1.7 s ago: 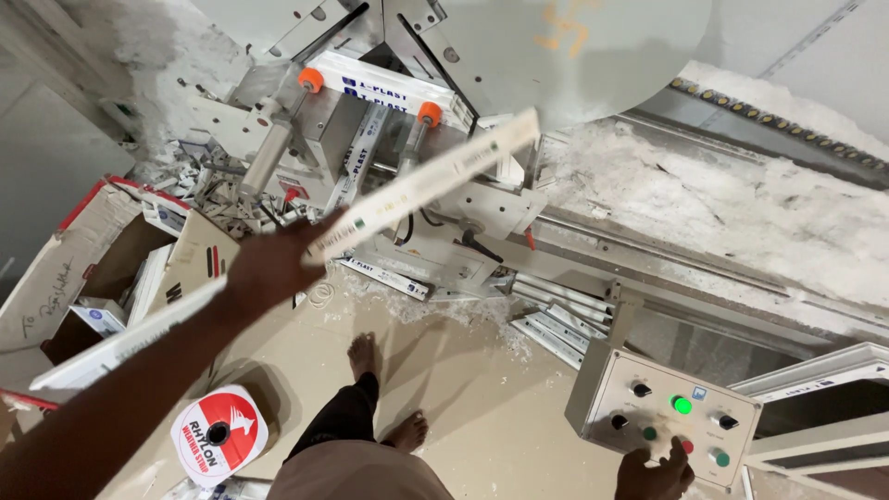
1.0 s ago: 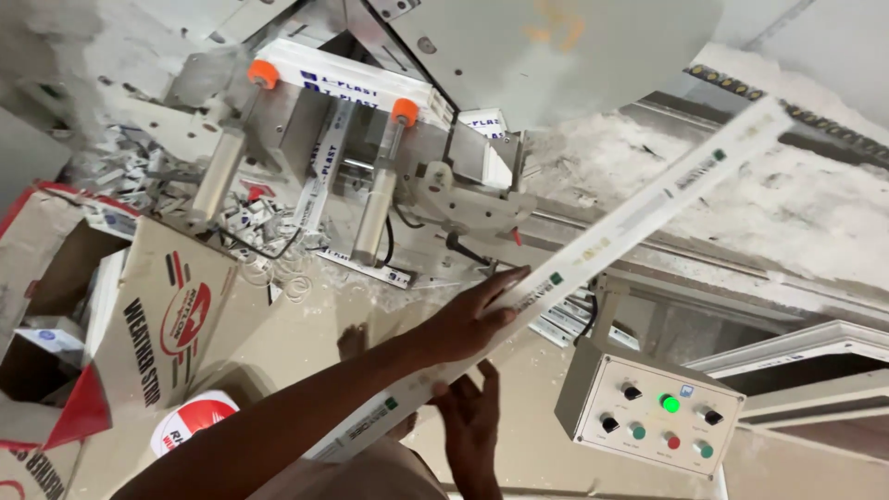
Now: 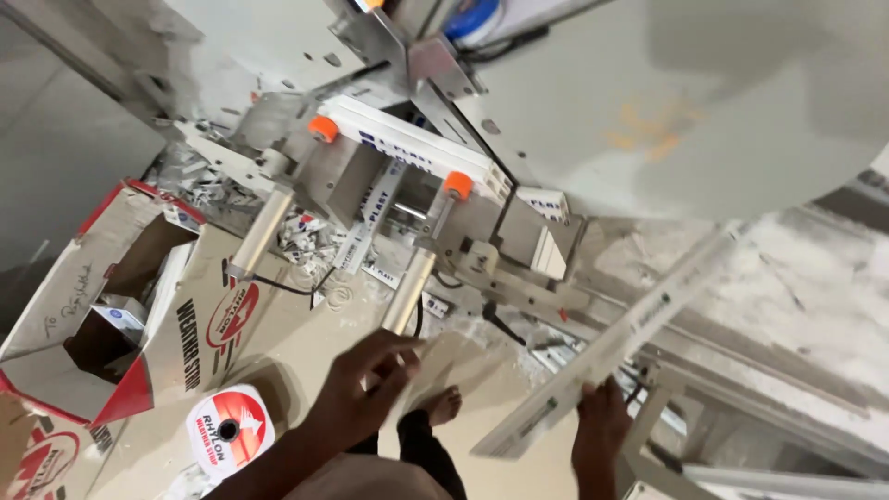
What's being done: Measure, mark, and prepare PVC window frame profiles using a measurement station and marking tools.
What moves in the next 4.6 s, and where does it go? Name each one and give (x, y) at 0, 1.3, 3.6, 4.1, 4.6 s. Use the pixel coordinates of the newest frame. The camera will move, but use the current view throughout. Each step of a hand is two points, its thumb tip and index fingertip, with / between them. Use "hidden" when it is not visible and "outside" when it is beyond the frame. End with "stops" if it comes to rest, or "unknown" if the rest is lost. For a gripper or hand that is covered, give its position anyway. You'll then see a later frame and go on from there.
long white printed strip: (611, 347) (259, 449) hidden hidden hidden
short printed film strip: (369, 219) (369, 219) (280, 199) (270, 176) hidden
left hand: (409, 374)/(417, 345) outside (307, 205)/(271, 203) (317, 179)/(300, 174) (316, 143)/(321, 160)
right hand: (588, 386)/(596, 367) (302, 428)/(314, 414) unknown

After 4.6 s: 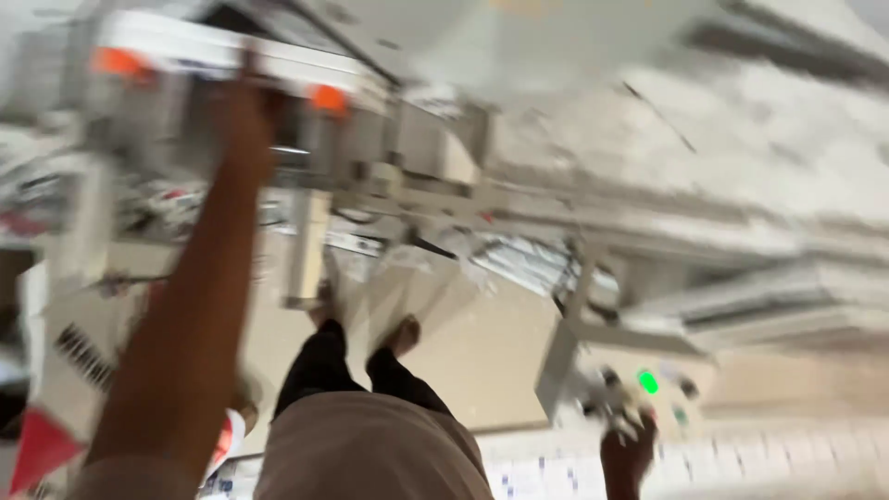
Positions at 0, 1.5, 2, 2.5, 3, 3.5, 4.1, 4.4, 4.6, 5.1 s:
mitred white PVC profile: (239, 50) (250, 43) (138, 35) outside outside outside (6, 221) outside outside outside
mitred white PVC profile: (233, 68) (252, 65) (146, 64) (18, 231) outside (9, 239) (132, 153) (137, 152) (103, 124) (119, 149)
small white PVC offcut: (457, 160) (457, 160) (457, 160) (370, 76) (376, 71) outside hidden hidden hidden hidden
left hand: (231, 48)/(240, 72) (258, 30)/(257, 60) (186, 39)/(158, 45) (70, 204)/(51, 212) (53, 214)/(53, 222) (62, 216)/(46, 211) (25, 205)/(17, 189) outside outside outside
right hand: (607, 422)/(628, 410) (547, 301)/(556, 286) (430, 138)/(456, 114) (388, 94)/(366, 59) (386, 101)/(384, 49) outside (163, 188)/(177, 170) (170, 156)/(180, 154) (134, 142)/(151, 134) (152, 171)/(160, 153)

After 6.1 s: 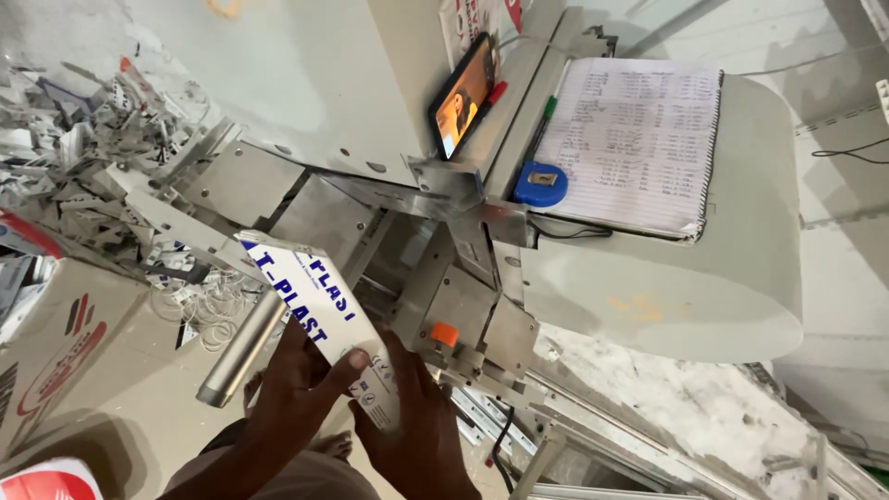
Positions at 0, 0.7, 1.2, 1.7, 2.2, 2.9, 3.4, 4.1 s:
mitred white PVC profile: (320, 340) (317, 337) (310, 344) (257, 374) outside outside outside hidden
mitred white PVC profile: (331, 328) (328, 326) (321, 331) (268, 359) outside outside outside hidden
left hand: (358, 357)/(342, 315) (351, 352)/(337, 326) (344, 351)/(329, 319) (292, 387)/(260, 343) outside outside outside unknown
right hand: (351, 410)/(388, 329) (360, 409)/(378, 329) (349, 406)/(368, 328) (289, 453)/(316, 354) outside/(27, 486) outside outside unknown

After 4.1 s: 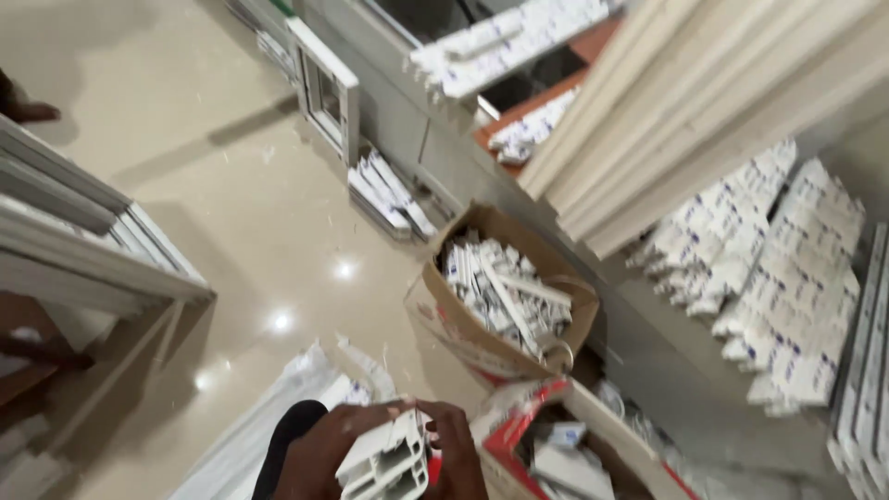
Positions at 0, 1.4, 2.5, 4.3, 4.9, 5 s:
mitred white PVC profile: (389, 475) (496, 261) (710, 366) (397, 153) (409, 122) (447, 117)
mitred white PVC profile: (379, 444) (497, 274) (721, 379) (404, 152) (415, 121) (453, 116)
left hand: (394, 464)/(393, 414) (502, 282)/(504, 259) (641, 344)/(646, 333) (423, 180)/(413, 167) (428, 136)/(409, 130) (453, 133)/(430, 118)
right hand: (412, 459)/(421, 412) (463, 314)/(512, 308) (661, 383)/(697, 389) unknown

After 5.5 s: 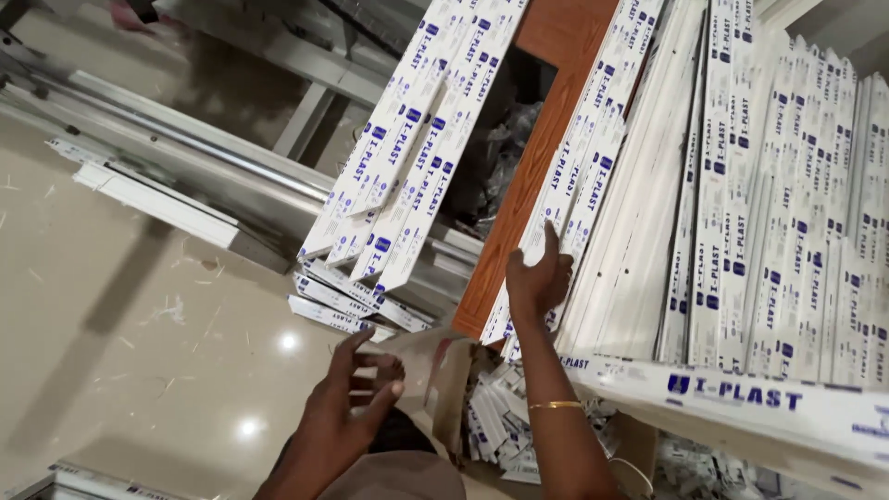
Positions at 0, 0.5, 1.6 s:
left hand: (397, 389)/(371, 328) (399, 366)/(369, 319) (369, 389)/(354, 353)
right hand: (516, 256)/(549, 227) (518, 254)/(548, 226) (531, 241)/(616, 223)

